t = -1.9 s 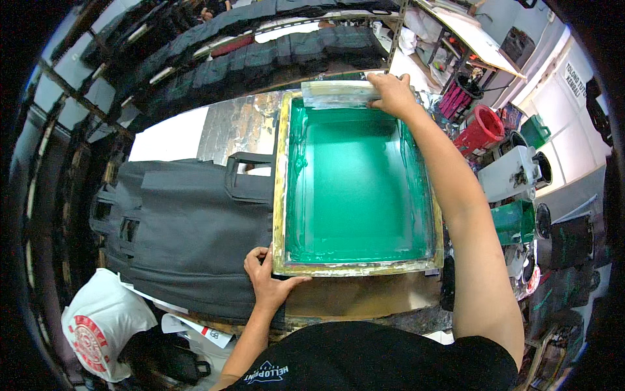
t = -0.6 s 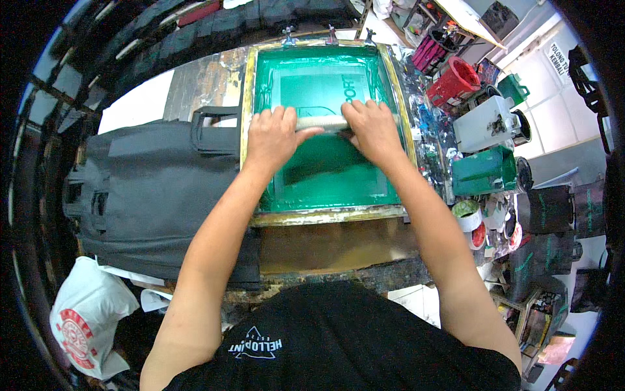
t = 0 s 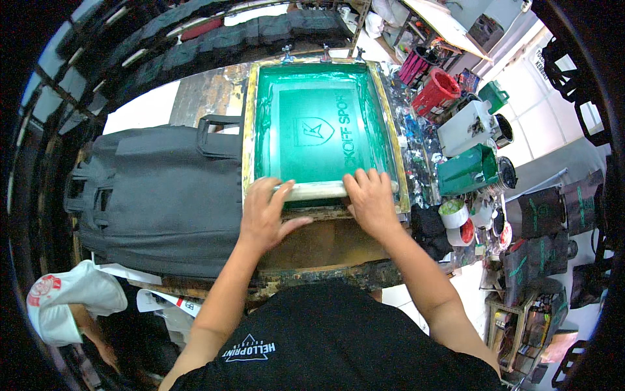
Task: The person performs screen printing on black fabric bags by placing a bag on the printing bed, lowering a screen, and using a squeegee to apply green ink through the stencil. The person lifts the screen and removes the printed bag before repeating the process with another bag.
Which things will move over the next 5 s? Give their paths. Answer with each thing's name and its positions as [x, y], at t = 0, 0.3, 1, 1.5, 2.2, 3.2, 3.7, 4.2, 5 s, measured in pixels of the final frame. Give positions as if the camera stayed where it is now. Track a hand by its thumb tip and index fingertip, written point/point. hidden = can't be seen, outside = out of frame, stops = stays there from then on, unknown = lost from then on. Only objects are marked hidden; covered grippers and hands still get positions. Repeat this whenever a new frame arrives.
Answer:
wooden squeegee: [327, 190] [324, 198] [324, 36] [330, 13] [318, 9] [323, 23] [327, 26] [314, 15] [317, 23]
wood-framed green printing screen: [320, 132] [320, 137] [326, 70] [328, 46] [322, 45] [330, 54] [334, 54] [325, 49] [327, 52]
black fabric tote bag: [223, 137] [223, 137] [223, 137] [223, 137] [187, 172] [90, 348] stops
left hand: [307, 214]/[284, 184] [269, 231]/[244, 203] [250, 133]/[199, 109] [248, 180]/[229, 155] [93, 192]/[87, 181] [427, 390]/[445, 358] [433, 374]/[445, 346] [449, 350]/[452, 331] [484, 366]/[483, 350]
right hand: [352, 201]/[348, 180] [335, 212]/[348, 190] [336, 22]/[384, 38] outside/[365, 11] outside/[364, 8] [345, 19]/[381, 30] [344, 20]/[383, 32] [336, 7]/[376, 23] [330, 12]/[367, 22]

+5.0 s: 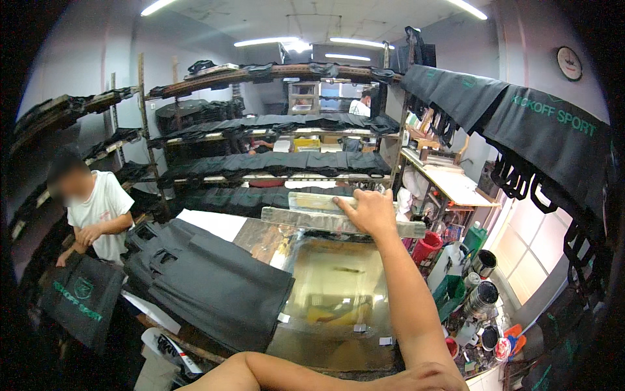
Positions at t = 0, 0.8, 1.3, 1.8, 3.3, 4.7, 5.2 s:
wooden squeegee: [332, 205] [331, 204] [330, 197] [330, 186] [309, 177] [334, 285] [328, 281]
wood-framed green printing screen: [342, 223] [342, 222] [337, 218] [339, 211] [344, 209] [331, 274] [333, 278]
black fabric tote bag: [217, 285] [217, 285] [217, 285] [226, 285] [334, 275] [268, 262] [268, 262]
left hand: outside outside [341, 349]/[339, 353] [263, 318]/[257, 311] [351, 339]/[349, 310] [290, 325]/[272, 297] [288, 331]/[272, 302]
right hand: [337, 200]/[360, 204] [341, 202]/[363, 203] [338, 196]/[360, 196] [356, 187]/[338, 177] [340, 166]/[363, 189] [352, 299]/[358, 281] [346, 294]/[348, 274]

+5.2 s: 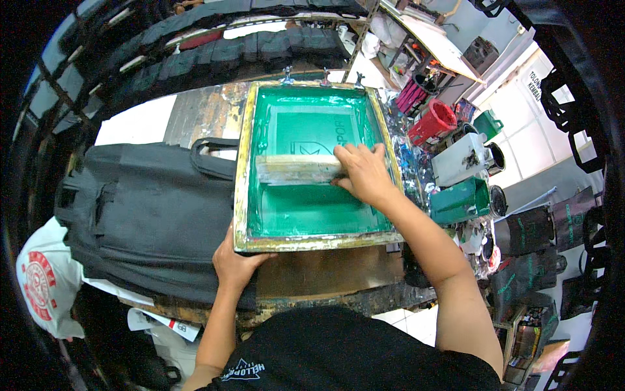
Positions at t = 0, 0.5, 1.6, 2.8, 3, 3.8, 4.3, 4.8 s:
wooden squeegee: [311, 168] [307, 92] [308, 109] [323, 232] [325, 233] [342, 48] [349, 31] [331, 27]
wood-framed green printing screen: [316, 161] [317, 166] [321, 164] [321, 164] [323, 164] [328, 89] [330, 73] [324, 72]
black fabric tote bag: [217, 158] [217, 158] [217, 158] [217, 158] [217, 158] [217, 158] [308, 163] [142, 209]
left hand: [273, 254]/[240, 217] [267, 259]/[236, 227] [308, 115]/[281, 109] [263, 254]/[237, 225] [260, 256]/[235, 234] [250, 200]/[213, 178] [213, 159]/[207, 133] [60, 225]/[46, 217]
right hand: [338, 184]/[340, 157] [326, 107]/[324, 83] [329, 121]/[329, 104] [339, 243]/[337, 228] [337, 248]/[336, 230] [361, 39]/[392, 57] [359, 20]/[387, 48] [361, 16]/[397, 45]

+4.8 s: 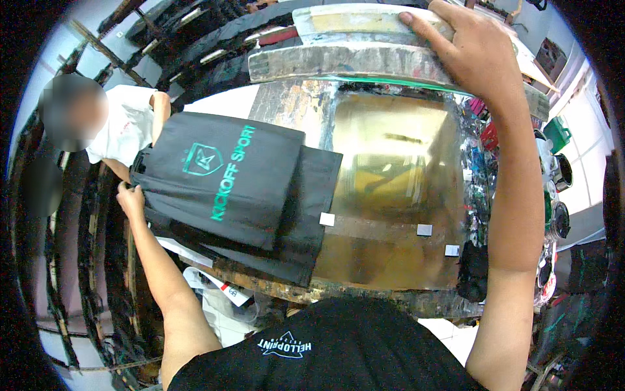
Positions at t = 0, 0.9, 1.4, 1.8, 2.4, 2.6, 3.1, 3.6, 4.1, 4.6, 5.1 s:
wooden squeegee: [386, 23] [381, 25] [391, 26] [385, 32] [332, 27] [330, 31] [330, 30] [371, 25] [348, 26] [333, 28] [368, 32]
black fabric tote bag: [223, 178] [133, 167] [133, 167] [133, 167] [133, 167] [133, 167] hidden hidden hidden hidden hidden
black fabric tote bag: [298, 220] [245, 194] [308, 156] [390, 147] [391, 155] [390, 154] [392, 145] [389, 135] [390, 153] stops
left hand: [138, 181]/[125, 173] [299, 217]/[290, 197] [358, 161]/[358, 154] [452, 151]/[435, 134] [409, 238]/[409, 193] [409, 222]/[411, 193] [403, 195]/[406, 181] [404, 157]/[397, 158] [402, 216]/[402, 197] [412, 201]/[409, 170] [409, 191]/[400, 157]

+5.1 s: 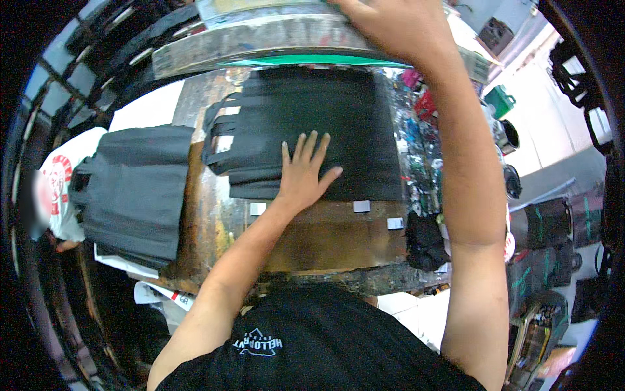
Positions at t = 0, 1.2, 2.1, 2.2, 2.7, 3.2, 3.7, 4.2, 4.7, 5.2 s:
wooden squeegee: [273, 6] outside outside [236, 1] [263, 8] [307, 75] [319, 172] [311, 145] [303, 72] [306, 70]
wood-framed green printing screen: [314, 42] [316, 37] [326, 38] [328, 39] [320, 43] [295, 104] [314, 130] [316, 139] [320, 146] [317, 138]
black fabric tote bag: [312, 137] [138, 168] stops
black fabric tote bag: [326, 77] [326, 77] [319, 131] [317, 134] [320, 144] [221, 137] stops
left hand: [338, 169]/[324, 136] [73, 190]/[67, 192] [339, 202]/[333, 165] [339, 207]/[334, 170] [345, 222]/[339, 181] [234, 150]/[203, 115] [275, 225]/[234, 191] [271, 235]/[235, 200] [267, 237]/[233, 208] [300, 79]/[279, 60]
right hand: outside/[365, 2] outside outside outside outside [333, 92]/[368, 73] [352, 192]/[354, 161] [342, 154]/[338, 129] [326, 80]/[322, 58] [332, 80]/[327, 61]

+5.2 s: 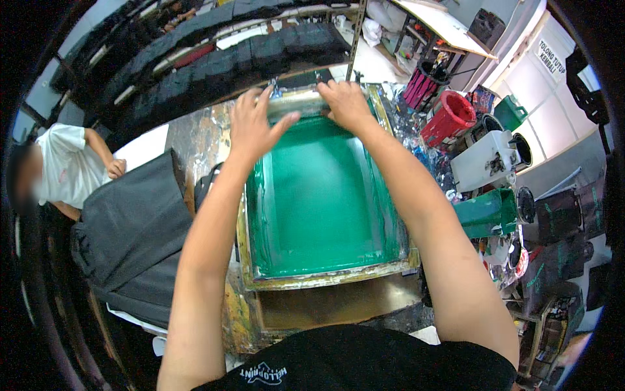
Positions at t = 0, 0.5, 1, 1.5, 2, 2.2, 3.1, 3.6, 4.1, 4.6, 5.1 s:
wooden squeegee: [301, 103] [306, 147] [327, 251] [328, 262] [330, 271] [333, 269] [320, 155] [216, 89] [232, 68] [286, 25] [319, 5]
wood-framed green printing screen: [324, 191] [324, 191] [324, 191] [324, 191] [324, 191] [324, 191] [321, 168] [314, 89] [320, 87] [313, 80] [315, 67]
black fabric tote bag: [205, 186] [205, 186] [205, 186] [205, 186] [205, 186] [205, 186] [205, 186] [205, 186] [324, 169] [195, 219] [151, 267]
left hand: [295, 120]/[268, 98] [301, 155]/[271, 153] [316, 258]/[283, 257] [316, 273]/[285, 272] [313, 290]/[289, 270] [295, 292]/[264, 264] [200, 228]/[159, 202] [256, 234]/[221, 213] [220, 204]/[191, 170] [96, 235]/[81, 209] [197, 267]/[189, 257]
right hand: [330, 111]/[323, 90] [337, 153]/[334, 135] [361, 248]/[355, 238] [358, 267]/[351, 253] [353, 276]/[350, 264] [352, 277]/[350, 264] [313, 174]/[370, 123] [276, 19]/[370, 34] [282, 27]/[357, 29] [283, 33]/[373, 35] [367, 13]/outside

